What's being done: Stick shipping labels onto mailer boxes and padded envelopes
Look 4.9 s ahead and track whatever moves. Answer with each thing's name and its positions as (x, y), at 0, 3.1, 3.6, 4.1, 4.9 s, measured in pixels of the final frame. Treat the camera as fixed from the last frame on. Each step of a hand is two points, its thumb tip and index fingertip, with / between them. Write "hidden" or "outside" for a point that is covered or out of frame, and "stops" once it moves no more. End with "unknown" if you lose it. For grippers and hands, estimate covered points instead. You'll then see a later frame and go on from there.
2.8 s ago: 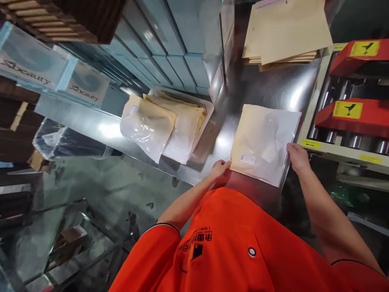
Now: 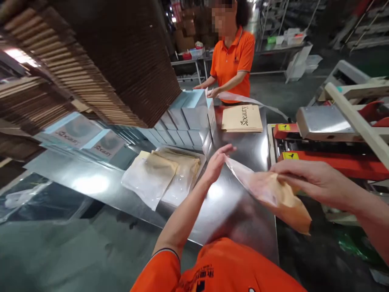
white and yellow plastic pouch: (270, 193) (239, 218) (265, 224) (259, 223) (250, 210)
stack of tan padded envelopes: (242, 118) hidden hidden (214, 187) (214, 187)
right hand: (282, 179)/(274, 182) (232, 193)/(229, 198) (268, 207)/(269, 210) (256, 202)/(257, 203) (242, 190)/(242, 191)

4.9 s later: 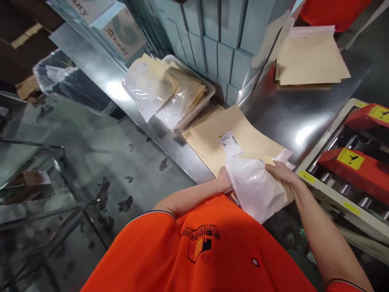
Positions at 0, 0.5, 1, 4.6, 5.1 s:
white and yellow plastic pouch: (258, 187) (273, 189) (263, 196) hidden hidden
tan padded envelope with shipping label: (237, 146) (226, 145) (237, 146) (221, 157) (229, 163)
left hand: (241, 175)/(239, 172) (233, 165)/(234, 167) (237, 164)/(238, 168) (246, 166)/(254, 168) (254, 168)/(252, 167)
right hand: (263, 166)/(261, 167) (281, 168)/(281, 168) (262, 161)/(260, 162) (246, 173)/(244, 172) unknown

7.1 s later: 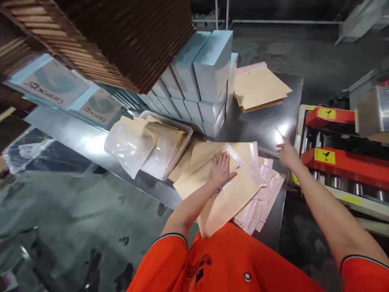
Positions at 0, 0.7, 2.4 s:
white adhesive backing strip: (280, 135) (292, 151) (292, 151)
right hand: (274, 148)/(270, 149) (245, 171)/(238, 168) unknown

